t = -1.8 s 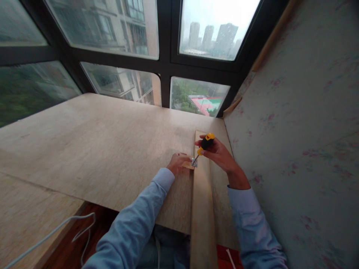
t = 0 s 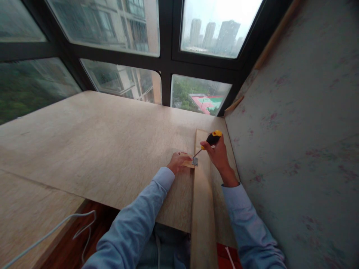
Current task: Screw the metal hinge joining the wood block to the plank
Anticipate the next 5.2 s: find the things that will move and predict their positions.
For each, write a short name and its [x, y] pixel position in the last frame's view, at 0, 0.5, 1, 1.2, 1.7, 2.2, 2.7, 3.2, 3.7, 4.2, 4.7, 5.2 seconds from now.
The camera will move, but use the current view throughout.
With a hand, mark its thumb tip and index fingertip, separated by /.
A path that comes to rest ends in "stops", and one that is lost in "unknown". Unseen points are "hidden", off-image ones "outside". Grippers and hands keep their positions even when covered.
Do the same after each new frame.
black and yellow screwdriver: [208, 143] [208, 144] [206, 143] [207, 142] [208, 143] [213, 142] [211, 143] [211, 143] [213, 144] [222, 139] [221, 156] [222, 158]
left hand: [193, 159]/[190, 156] [193, 159]/[190, 155] [193, 159]/[190, 156] [193, 159]/[190, 156] [193, 159]/[190, 156] [193, 159]/[190, 156] [193, 159]/[189, 155] [193, 159]/[190, 155] [193, 159]/[190, 156] [193, 159]/[190, 156] [188, 159]/[186, 156] [183, 159]/[179, 154]
right hand: [202, 141]/[210, 137] [199, 143]/[209, 139] [199, 144]/[207, 139] [200, 142]/[207, 138] [199, 142]/[210, 142] [205, 140]/[214, 140] [202, 142]/[212, 140] [203, 145]/[212, 141] [208, 148]/[210, 136] [215, 137]/[220, 137] [216, 155]/[219, 156] [217, 158]/[221, 157]

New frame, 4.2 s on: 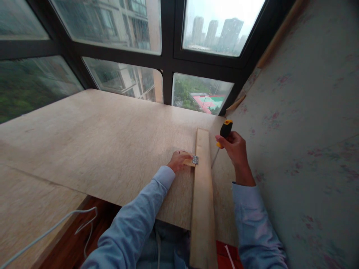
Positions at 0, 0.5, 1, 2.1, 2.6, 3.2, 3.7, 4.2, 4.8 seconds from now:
black and yellow screwdriver: [223, 137] [222, 155] [222, 157] stops
long wooden plank: [203, 188] [203, 188] [203, 188] [201, 184] [200, 185] [203, 187] [204, 187] [213, 190] [212, 191]
small wood block with metal hinge: [189, 161] [188, 160] [187, 160] [184, 160] [185, 157] [202, 162] [203, 162] [212, 163] [206, 163]
left hand: [193, 158]/[190, 155] [189, 157]/[187, 155] [183, 158]/[179, 153] [179, 169]/[178, 169] [180, 164]/[181, 164] [204, 184]/[207, 178] [201, 183]/[201, 170] [210, 190]/[210, 172] [200, 172]/[196, 163]
right hand: [216, 136]/[221, 136] [217, 154]/[220, 155] [217, 157]/[222, 156] [192, 191]/[210, 173] [191, 191]/[209, 175] [214, 189]/[221, 178] [204, 176]/[209, 164] [213, 180]/[217, 168] [206, 178]/[208, 164]

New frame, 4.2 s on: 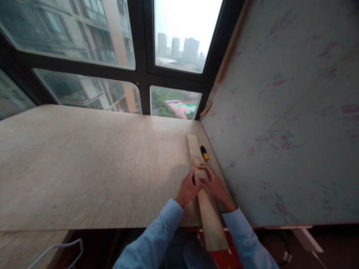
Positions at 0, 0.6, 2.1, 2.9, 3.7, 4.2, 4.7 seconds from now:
long wooden plank: [203, 185] [203, 184] [202, 181] [199, 172] stops
small wood block with metal hinge: [197, 162] [193, 162] [184, 163] stops
left hand: [200, 185]/[197, 170] [189, 172]/[184, 165] [176, 172]/[175, 168] [123, 174]/[126, 172] [124, 177]/[127, 174] [123, 174]/[125, 173] [124, 173]/[126, 172]
right hand: [201, 176]/[202, 165] [195, 175]/[195, 163] [195, 186]/[202, 172] [147, 164]/[146, 172] [144, 171]/[143, 175] stops

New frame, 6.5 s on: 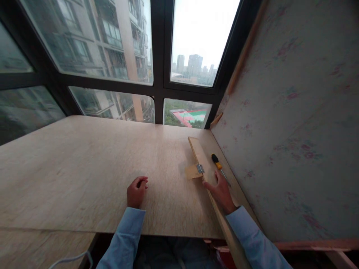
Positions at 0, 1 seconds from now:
long wooden plank: [211, 183] [128, 187]
small wood block with metal hinge: [193, 172] [104, 184]
right hand: [204, 181]/[213, 169] [117, 184]/[122, 174]

